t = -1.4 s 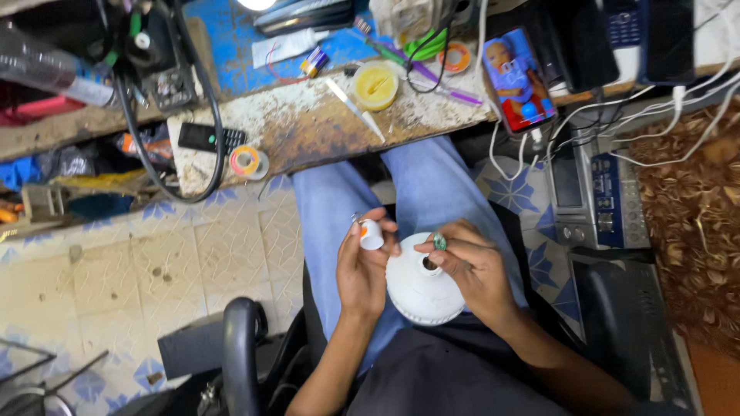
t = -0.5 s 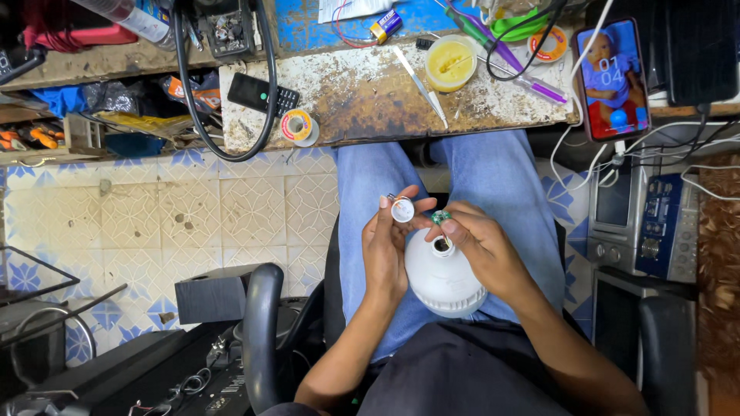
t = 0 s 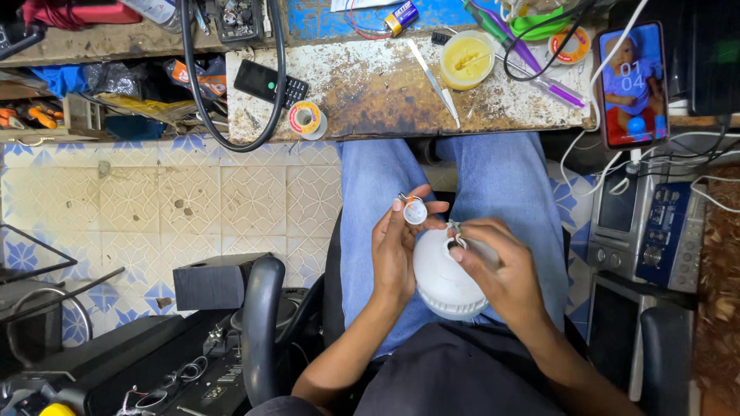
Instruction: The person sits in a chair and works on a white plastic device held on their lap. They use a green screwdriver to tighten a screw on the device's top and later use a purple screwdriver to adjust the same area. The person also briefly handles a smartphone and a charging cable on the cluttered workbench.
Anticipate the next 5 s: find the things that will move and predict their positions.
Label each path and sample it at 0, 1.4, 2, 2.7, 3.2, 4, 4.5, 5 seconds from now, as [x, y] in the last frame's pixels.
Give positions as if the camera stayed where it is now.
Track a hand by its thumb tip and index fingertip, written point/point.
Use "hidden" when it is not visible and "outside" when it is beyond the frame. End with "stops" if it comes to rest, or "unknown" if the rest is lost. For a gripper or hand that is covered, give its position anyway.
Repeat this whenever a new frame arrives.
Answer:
large white LED bulb: [447, 277] [436, 268] [435, 268] [435, 267] [438, 263] [453, 261] [569, 248] [557, 241]
small white bulb cap with orange sticker: [414, 210] [415, 216] [412, 214] [416, 220] [427, 220] [410, 223] [445, 232] [436, 217]
small green circuit board: [453, 228] [443, 229] [441, 225] [438, 235] [435, 227] [457, 213] [458, 233] [443, 218]
left hand: [399, 203]/[428, 187] [400, 209]/[429, 194] [397, 207]/[430, 196] [398, 211]/[427, 195] [413, 219]/[432, 195] [392, 223]/[411, 197] [431, 231]/[455, 215] [424, 218]/[439, 200]
right hand: [450, 253]/[452, 237] [441, 238]/[449, 223] [444, 235]/[443, 238] [455, 230]/[443, 247] [443, 226]/[444, 220] [470, 217]/[466, 208] [472, 234]/[469, 235] [451, 223]/[453, 218]

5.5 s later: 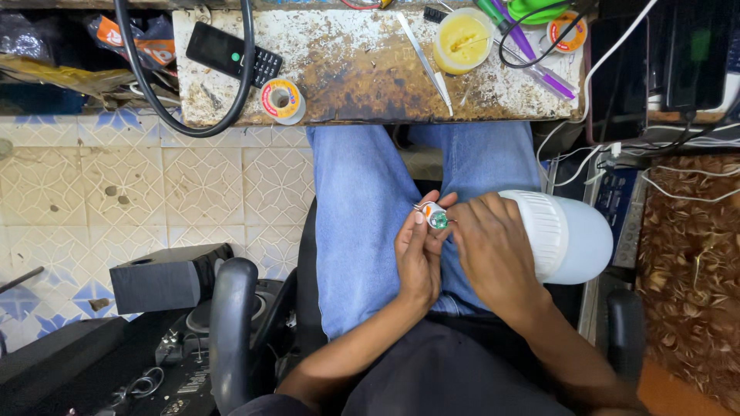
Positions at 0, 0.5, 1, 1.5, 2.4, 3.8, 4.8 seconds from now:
large white LED bulb: [560, 237] [556, 232] [553, 231] [551, 226] [510, 228] [422, 273] [424, 271]
small white bulb cap with orange sticker: [434, 214] [435, 214] [435, 212] [431, 211] [391, 206] [399, 205] [402, 208]
small green circuit board: [439, 220] [443, 216] [439, 215] [424, 212] [398, 208] hidden hidden
left hand: [421, 215]/[436, 193] [425, 217]/[435, 193] [426, 217]/[438, 194] [436, 219]/[437, 197] [395, 207]/[395, 184] stops
right hand: [452, 229]/[451, 222] [449, 221]/[450, 217] [447, 219]/[449, 214] [440, 221]/[445, 218] [399, 216]/[415, 223] [418, 213]/[417, 218] [417, 217]/[416, 214]

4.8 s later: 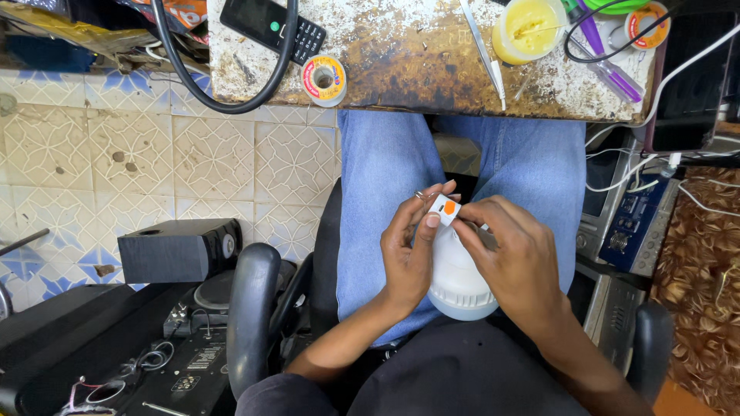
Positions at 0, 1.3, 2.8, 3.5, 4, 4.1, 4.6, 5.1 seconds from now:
large white LED bulb: [460, 277] [453, 274] [438, 260] [486, 251] [446, 259] [446, 259] [450, 262] [460, 269]
small white bulb cap with orange sticker: [444, 209] [435, 205] [416, 191] stops
left hand: [436, 214]/[441, 186] [425, 209]/[439, 185] [416, 202]/[398, 178] [414, 205]/[429, 181] [410, 202]/[417, 179] [410, 202]/[416, 179] [411, 203]/[413, 184] [409, 201]/[417, 177]
right hand: [457, 219]/[457, 216] [449, 213]/[449, 214] [438, 223]/[419, 203] [433, 227]/[419, 204] [440, 218]/[432, 209] [438, 219]/[432, 210] [428, 223]/[435, 208] [418, 211]/[422, 199]

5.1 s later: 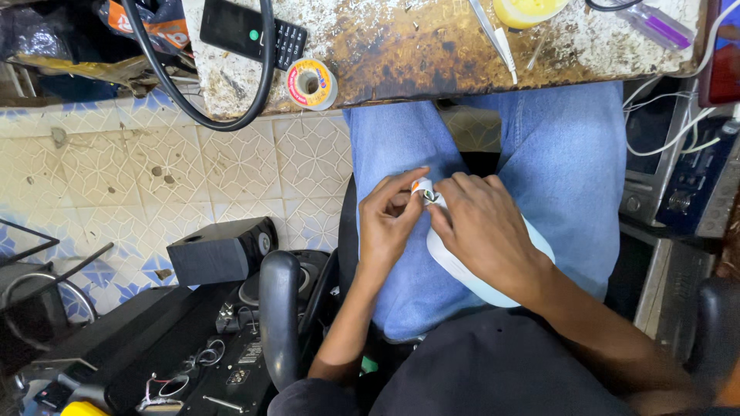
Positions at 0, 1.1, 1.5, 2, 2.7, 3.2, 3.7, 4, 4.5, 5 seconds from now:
large white LED bulb: [480, 263] [478, 263] [482, 260] [496, 247] [494, 245] [494, 248] [493, 248] stops
metal tweezers: [483, 21] [483, 21] [483, 21] [483, 21] outside outside stops
right hand: [428, 206]/[432, 192] [432, 210]/[432, 191] [434, 207]/[436, 189] [545, 69]/[538, 53] [478, 46]/[490, 35] outside outside outside outside outside

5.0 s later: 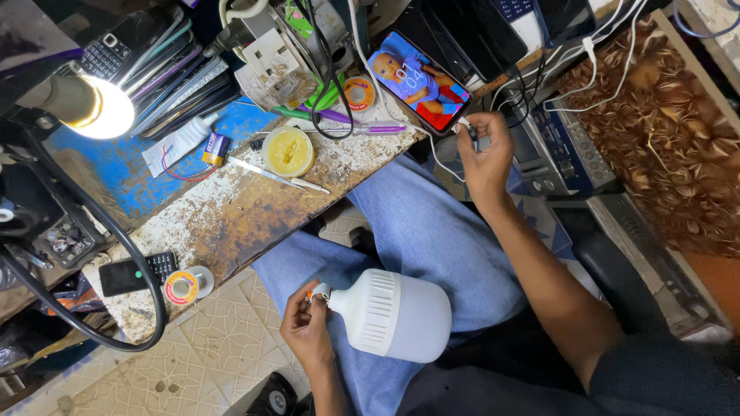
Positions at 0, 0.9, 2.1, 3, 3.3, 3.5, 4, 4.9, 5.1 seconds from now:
right hand: [461, 126]/[467, 122] [460, 126]/[463, 125] [464, 126]/[467, 122] [463, 139]/[480, 122] [471, 137]/[486, 121] [465, 138]/[481, 122] [466, 137]/[479, 123] [465, 126]/[470, 120] [465, 124]/[470, 124]

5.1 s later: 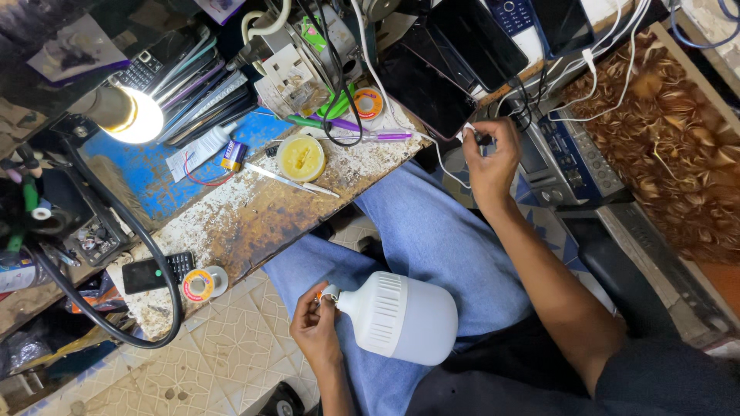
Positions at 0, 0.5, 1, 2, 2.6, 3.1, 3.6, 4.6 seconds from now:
right hand: [469, 130]/[474, 130] [467, 130]/[473, 130] [468, 130]/[473, 130] [467, 133]/[475, 126] [467, 135]/[476, 130] [474, 149]/[480, 141] [320, 204]/[304, 195] [419, 159]/[422, 153]

